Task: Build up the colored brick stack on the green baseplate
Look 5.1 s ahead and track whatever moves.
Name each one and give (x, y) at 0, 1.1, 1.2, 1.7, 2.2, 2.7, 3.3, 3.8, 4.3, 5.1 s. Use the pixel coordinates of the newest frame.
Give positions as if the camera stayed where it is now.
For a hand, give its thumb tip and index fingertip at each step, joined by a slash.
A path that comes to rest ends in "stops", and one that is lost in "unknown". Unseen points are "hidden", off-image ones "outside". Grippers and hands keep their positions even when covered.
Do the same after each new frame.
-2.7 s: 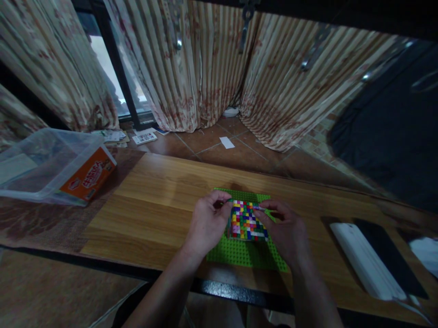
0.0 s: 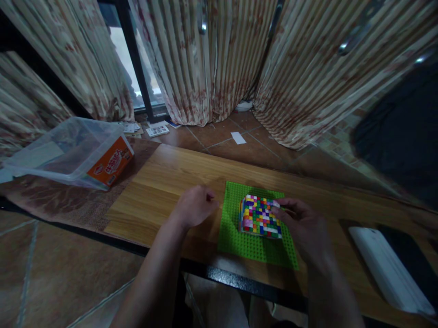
small pink brick: (211, 199) hidden hidden (261, 211) (284, 208) (280, 206) (280, 202) (278, 204) hidden hidden
left hand: (215, 202)/(215, 208) (248, 205)/(250, 203) (253, 208)/(255, 204) (257, 211)/(258, 205) (244, 203)/(244, 201) (242, 204)/(243, 202) (243, 204)/(244, 204) (245, 206)/(247, 206) (256, 191)/(254, 201) (254, 193)/(255, 199)
right hand: (272, 206)/(275, 204) (277, 205)/(270, 200) (265, 209)/(257, 202) (262, 215)/(256, 214) (283, 209)/(281, 208) (276, 210)/(277, 207) (278, 203)/(278, 202) (277, 204)/(275, 201) (278, 204)/(275, 200) (275, 198)/(264, 200)

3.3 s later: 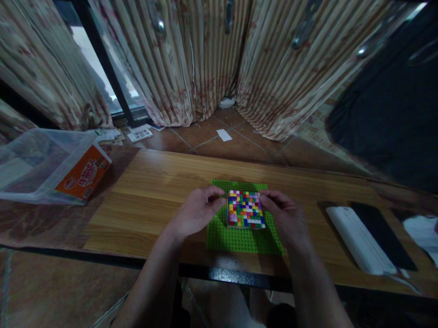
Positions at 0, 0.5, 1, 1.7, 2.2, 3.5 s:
multicolored brick stack: (246, 209) (246, 209) (246, 209) (246, 209) (243, 208) (238, 199)
left hand: (226, 201)/(227, 200) (228, 203)/(231, 202) (237, 187)/(237, 197) (236, 189)/(238, 194) unknown
right hand: (258, 196)/(259, 194) (257, 197)/(257, 193) (259, 197)/(257, 193) (255, 191)/(247, 194) (271, 200)/(252, 204) (244, 218)/(246, 198)

